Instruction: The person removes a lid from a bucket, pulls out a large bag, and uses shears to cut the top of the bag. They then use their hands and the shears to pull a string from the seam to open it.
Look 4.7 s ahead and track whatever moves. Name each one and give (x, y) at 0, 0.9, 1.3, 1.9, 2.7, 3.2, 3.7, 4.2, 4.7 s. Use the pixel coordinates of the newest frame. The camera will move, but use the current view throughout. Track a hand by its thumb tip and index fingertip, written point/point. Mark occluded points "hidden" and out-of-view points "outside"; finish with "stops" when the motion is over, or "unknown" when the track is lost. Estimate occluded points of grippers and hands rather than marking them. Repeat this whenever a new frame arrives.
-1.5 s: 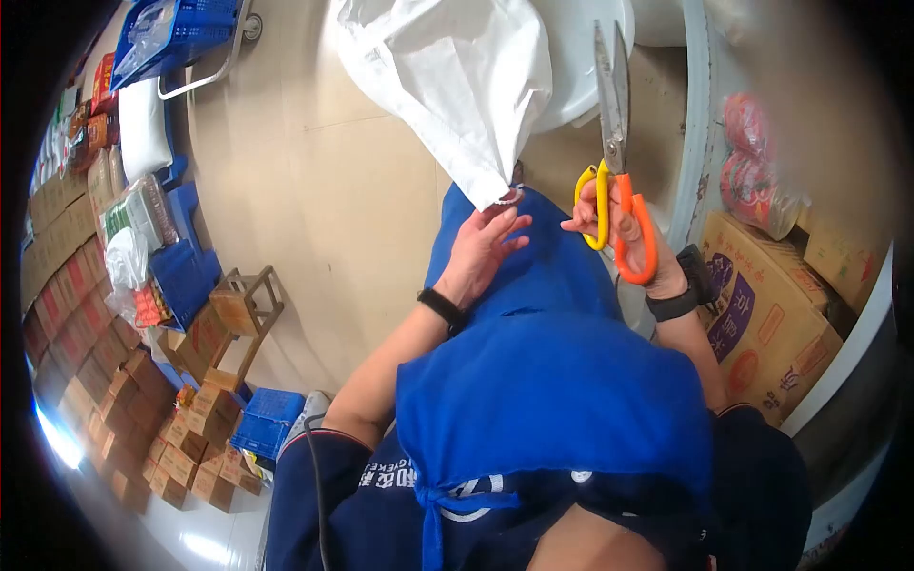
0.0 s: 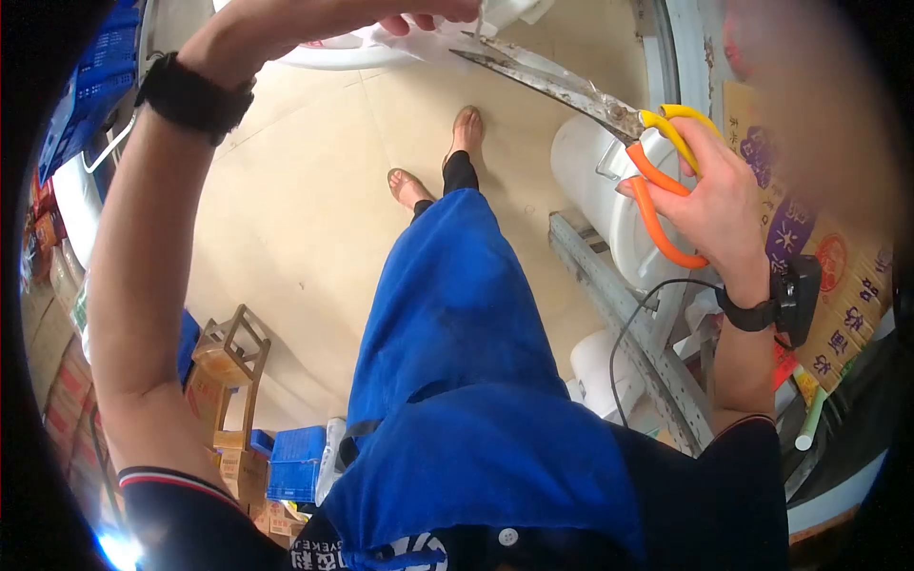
large white woven bag with red print: (374, 43) outside outside outside outside outside outside outside outside
shears with orange and yellow handles: (628, 131) (589, 91) (592, 86) (583, 88) (598, 159) (586, 173) (622, 132) (661, 201) hidden
short white string end: (478, 26) (474, 31) (475, 31) (480, 29) (329, 191) hidden hidden hidden hidden
left hand: outside/(468, 11) (490, 0)/(471, 6) (479, 4)/(460, 14) (508, 5)/(479, 13) (322, 208)/(332, 190) (490, 74)/(499, 85) (475, 71)/(478, 87) (519, 52)/(500, 51) (476, 17)/(475, 52)
right hand: (634, 184)/(668, 119) (596, 176)/(636, 87) (597, 174)/(647, 89) (590, 182)/(640, 96) (584, 236)/(633, 174) (557, 254)/(596, 201) (613, 214)/(608, 177) (626, 255)/(619, 202) outside/(737, 0)

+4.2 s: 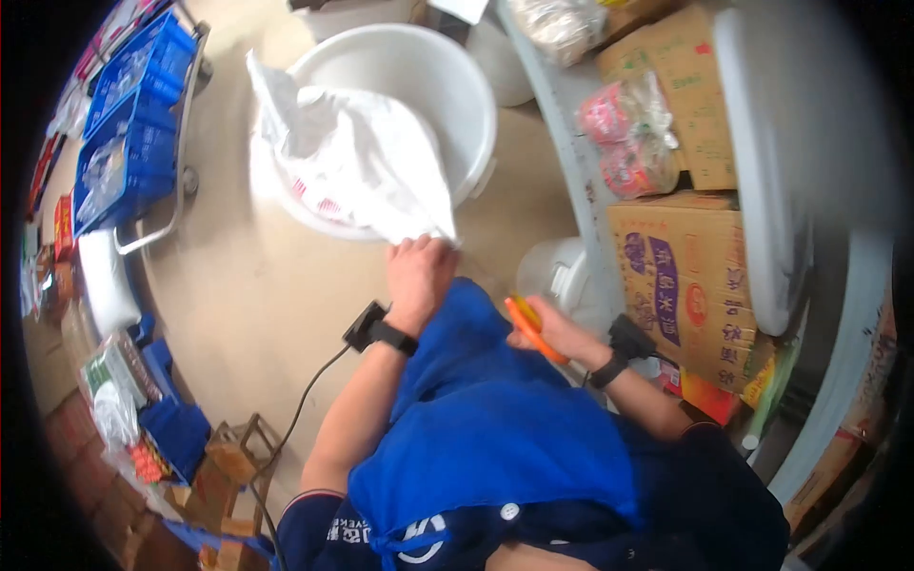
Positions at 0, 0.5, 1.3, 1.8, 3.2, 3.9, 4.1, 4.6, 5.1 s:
large white woven bag with red print: (357, 157) (359, 154) (354, 148) (350, 147) (357, 171) (364, 183) (366, 182) (373, 189) (376, 190)
shears with orange and yellow handles: (523, 314) (581, 164) (556, 84) (554, 84) (551, 94) stops
left hand: (450, 255)/(442, 254) (430, 239)/(432, 252) (426, 235)/(430, 249) (424, 235)/(428, 247) (438, 251)/(436, 250) (455, 259)/(458, 262) (444, 259)/(446, 259) stops
right hand: (510, 343)/(517, 318) (569, 165)/(562, 178) (549, 85)/(574, 94) (551, 80)/(574, 83) (445, 256)/(443, 248) (444, 242)/(449, 246) (446, 238)/(449, 242) (442, 233)/(440, 240) (442, 236)/(441, 243)

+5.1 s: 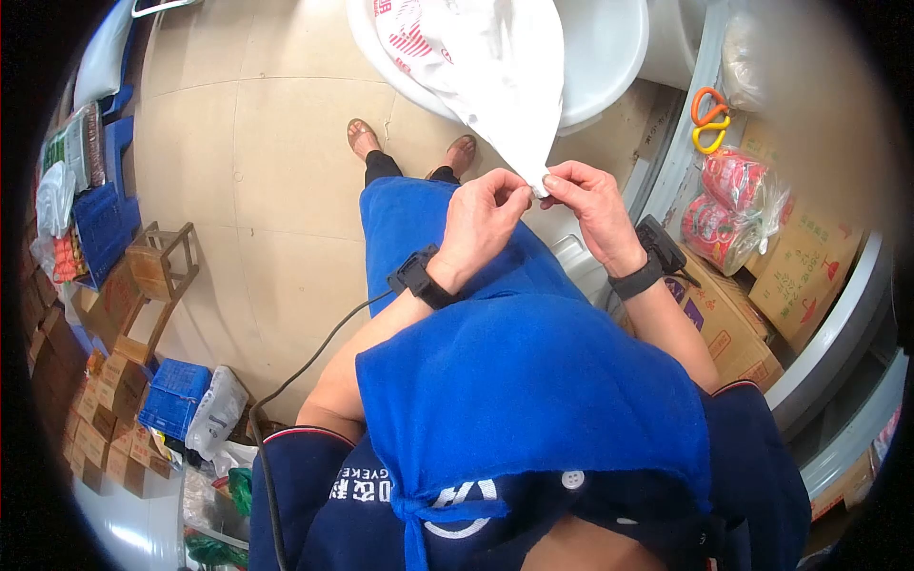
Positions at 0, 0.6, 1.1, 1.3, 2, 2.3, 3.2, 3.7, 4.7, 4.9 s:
white seam string: hidden hidden hidden (519, 198) (514, 191) (512, 188) hidden hidden hidden (547, 184)
left hand: (526, 192)/(522, 194) (533, 204)/(531, 205) (526, 203)/(523, 208) (512, 202)/(511, 206) (518, 197)/(515, 200) (510, 199)/(509, 200) (520, 188)/(520, 193) (512, 192)/(510, 199) stops
right hand: (550, 178)/(541, 182) (552, 175)/(545, 173) (543, 180)/(541, 178) (545, 180)/(544, 179) (540, 181)/(540, 181) (542, 182)/(542, 181) (540, 181)/(537, 179) (535, 184)/(533, 180) (546, 186)/(545, 180) (560, 190)/(561, 183)

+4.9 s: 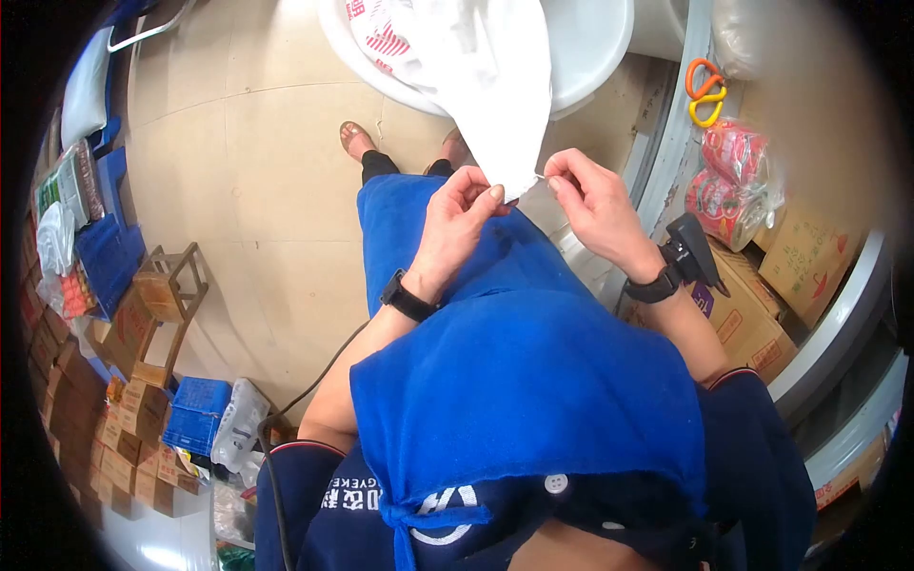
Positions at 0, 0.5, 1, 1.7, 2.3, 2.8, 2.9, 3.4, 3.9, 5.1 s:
large white woven bag with red print: (468, 64) (470, 61) (467, 60) (473, 58) (467, 50) (472, 63) (474, 64) (474, 66) (475, 71) (490, 107)
white seam string: (540, 177) hidden hidden (563, 178) hidden hidden hidden hidden hidden hidden
left hand: (500, 187)/(503, 182) (504, 191)/(506, 184) (510, 186)/(512, 185) (518, 168)/(519, 182) (497, 177)/(501, 164) (508, 179)/(510, 180) (508, 181)/(509, 182) (510, 175)/(514, 179) (513, 188)/(513, 191) (504, 164)/(507, 166)
right hand: (554, 182)/(554, 174) (546, 182)/(546, 177) (535, 177)/(537, 179) (572, 184)/(575, 181) (540, 165)/(535, 159) (538, 160)/(525, 152) (536, 161)/(524, 153) (539, 159)/(526, 150) (536, 163)/(524, 154) (542, 151)/(535, 140)

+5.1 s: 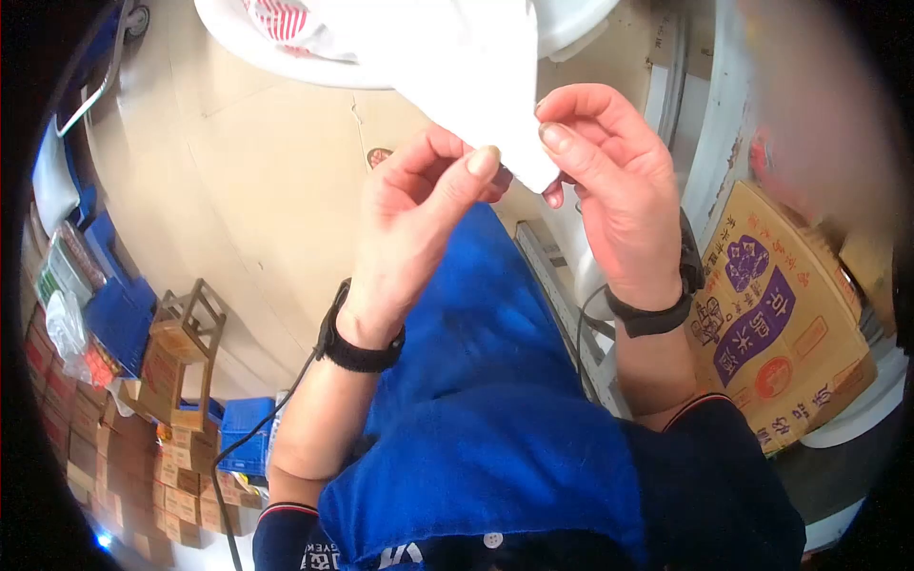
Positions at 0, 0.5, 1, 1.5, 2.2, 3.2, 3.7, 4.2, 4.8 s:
large white woven bag with red print: (436, 57) (453, 45) (431, 39) (437, 31) (435, 21) (430, 21) (433, 25) (440, 12) (450, 41)
white seam string: hidden hidden (561, 180) (576, 144) (571, 149) (546, 186) (526, 223) hidden hidden
left hand: (490, 160)/(497, 160) (523, 169)/(526, 156) (535, 156)/(533, 152) (555, 151)/(546, 148) (550, 155)/(538, 154) (529, 181)/(524, 172) (509, 186)/(514, 177) (508, 199)/(511, 192) (493, 188)/(503, 175)
right hand: (559, 124)/(541, 104) (574, 141)/(568, 124) (580, 154)/(574, 144) (593, 147)/(594, 141) (583, 159)/(588, 149) (556, 208)/(567, 178) (519, 274)/(518, 270) (561, 227)/(552, 190) (571, 192)/(556, 163)

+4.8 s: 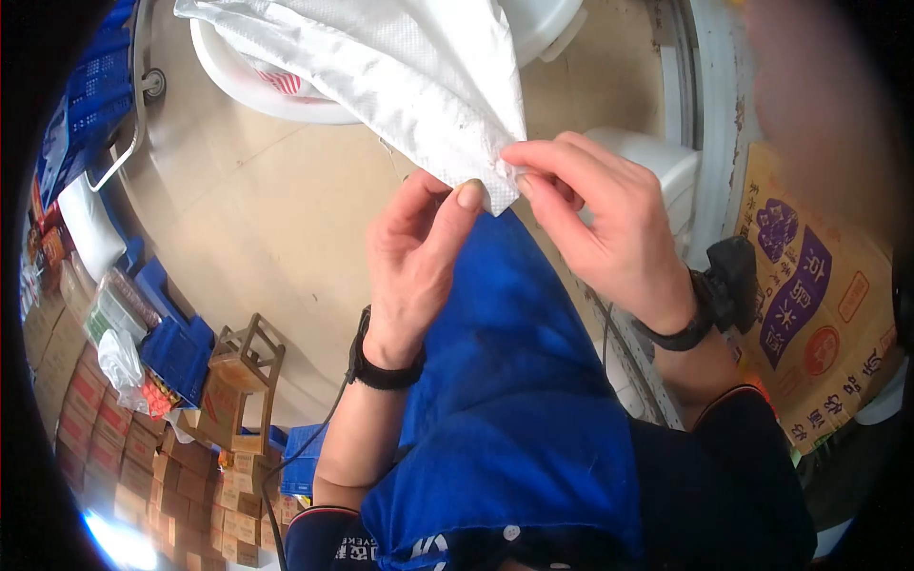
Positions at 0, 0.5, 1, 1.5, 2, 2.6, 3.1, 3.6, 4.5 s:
large white woven bag with red print: (400, 71) (394, 68) (395, 72) (372, 58) outside (325, 1) outside outside (327, 11)
white seam string: hidden hidden (503, 154) (466, 186) (434, 188) hidden hidden (399, 149) hidden
left hand: (470, 190)/(481, 177) (474, 188)/(482, 171) (479, 189)/(486, 178) (446, 208)/(463, 202) (404, 187)/(413, 175) (331, 130)/(345, 133) outside (236, 55)/(256, 75) (457, 184)/(471, 185)
right hand: (543, 179)/(519, 155) (521, 165)/(519, 159) (529, 146)/(515, 148) (516, 170)/(529, 163) (503, 176)/(507, 156) (549, 65)/(554, 70) (498, 58)/(516, 58) (445, 54)/(433, 67) (523, 184)/(505, 164)

